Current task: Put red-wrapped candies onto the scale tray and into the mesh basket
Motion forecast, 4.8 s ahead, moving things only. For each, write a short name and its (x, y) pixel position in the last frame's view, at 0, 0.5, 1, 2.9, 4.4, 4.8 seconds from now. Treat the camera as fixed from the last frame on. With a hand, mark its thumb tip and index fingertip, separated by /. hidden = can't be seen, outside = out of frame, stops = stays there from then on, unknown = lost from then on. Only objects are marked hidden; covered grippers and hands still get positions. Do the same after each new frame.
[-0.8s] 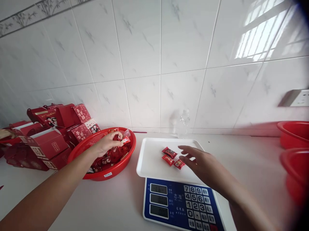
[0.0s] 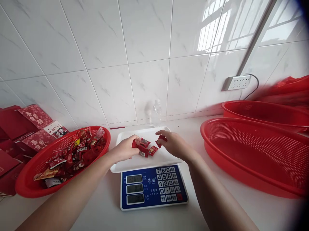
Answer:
handful of red-wrapped candies: (139, 146) (142, 153) stops
bunch of red-wrapped candies: hidden hidden hidden (82, 168) (128, 140) (124, 139)
left hand: (138, 150)/(142, 143) (138, 149)/(141, 137) (138, 146)/(142, 133) (81, 177)/(84, 172) (136, 141)/(131, 138) (129, 137)/(129, 140)
right hand: (161, 139)/(155, 135) (156, 142)/(150, 136) (154, 143)/(150, 136) (158, 142)/(156, 135) (162, 137)/(158, 131) (164, 134)/(158, 129)

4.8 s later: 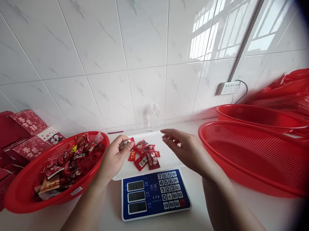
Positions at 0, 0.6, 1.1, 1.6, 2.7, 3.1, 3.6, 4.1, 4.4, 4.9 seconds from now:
red mesh basket: (253, 156) (253, 156) (253, 156) (253, 156) (245, 152) (202, 138) (192, 143) stops
handful of red-wrapped candies: (143, 159) (143, 159) (143, 159) (143, 159) (143, 159) (143, 159) (143, 159) (143, 159) (143, 159) (139, 147)
bunch of red-wrapped candies: (127, 144) (133, 150) (131, 163) (135, 159) (118, 160) (118, 160) (118, 160) (118, 160) (118, 160) (129, 151)
long dark red candy packet: (153, 161) (153, 161) (153, 161) (153, 161) (153, 161) (153, 161) (145, 153) (181, 128) (195, 150) (195, 150)
left hand: (132, 142)/(131, 145) (135, 150)/(134, 150) (132, 167)/(133, 173) (136, 164)/(139, 164) (68, 146)/(74, 142) (72, 150)/(79, 147) (79, 154)/(87, 151) (82, 153)/(91, 153) (81, 154)/(90, 152) (80, 155)/(88, 154)
right hand: (166, 139)/(160, 134) (157, 145)/(152, 139) (157, 148)/(151, 140) (156, 157)/(152, 159) (206, 151)/(206, 154) (177, 143)/(177, 139) (151, 154)/(143, 149) (183, 129)/(178, 126) (149, 151)/(149, 136) (133, 156)/(133, 152)

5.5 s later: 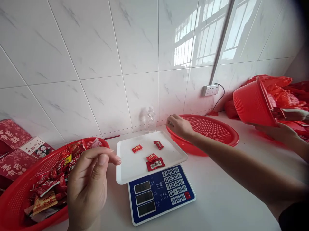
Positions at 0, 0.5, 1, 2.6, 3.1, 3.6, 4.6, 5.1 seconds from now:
handful of red-wrapped candies: (173, 123) (194, 138) (194, 138) hidden hidden hidden hidden hidden
bunch of red-wrapped candies: (171, 123) (187, 135) stops
red candy packet with white label: (155, 164) (155, 164) (135, 155) hidden hidden hidden (191, 139) (191, 139)
dark red square candy packet: hidden hidden hidden hidden hidden (79, 186) (123, 155) (144, 150)
red floral candy packet: hidden hidden hidden hidden hidden hidden (129, 143) (159, 139)
left hand: (103, 156)/(111, 154) (109, 156)/(116, 155) (99, 159)/(107, 157) (97, 161)/(97, 164) unknown
right hand: (167, 123)/(167, 124) (162, 152)/(157, 138) (133, 161)/(129, 151) (163, 140)/(158, 127) (159, 144)/(154, 133) (156, 146)/(151, 136) (146, 147)/(143, 131) (160, 136)/(156, 129)

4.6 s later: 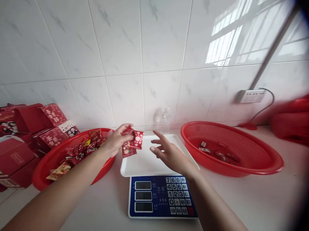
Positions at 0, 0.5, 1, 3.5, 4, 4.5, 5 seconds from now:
dark red square candy packet: (128, 149) (148, 149) (149, 153) (149, 150) stops
red floral candy packet: (137, 139) (168, 142) (170, 148) (163, 149) stops
left hand: (134, 136)/(133, 125) (154, 140)/(151, 127) (151, 154)/(153, 146) unknown
right hand: (152, 147)/(153, 131) (169, 139)/(166, 131) (169, 143)/(165, 134) (164, 144)/(162, 142) (164, 145)/(162, 143) (163, 146)/(160, 143) (162, 146)/(159, 144)

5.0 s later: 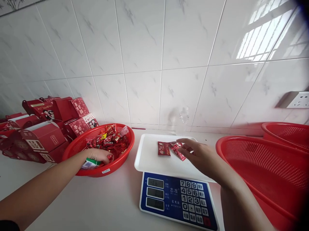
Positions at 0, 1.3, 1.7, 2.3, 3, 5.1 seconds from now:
red floral candy packet: (178, 150) (178, 150) (178, 150) (178, 150) (180, 144) (189, 147)
gold snack packet with red candies: hidden hidden (100, 151) (123, 154) (175, 161) (174, 163)
left hand: (107, 165)/(111, 165) (99, 159)/(100, 154) (97, 157)/(101, 151) unknown
right hand: (179, 146)/(176, 144) (178, 148)/(174, 145) (184, 146)/(180, 141) (186, 146)/(182, 141) (188, 148)/(182, 143) (198, 139)/(193, 136)

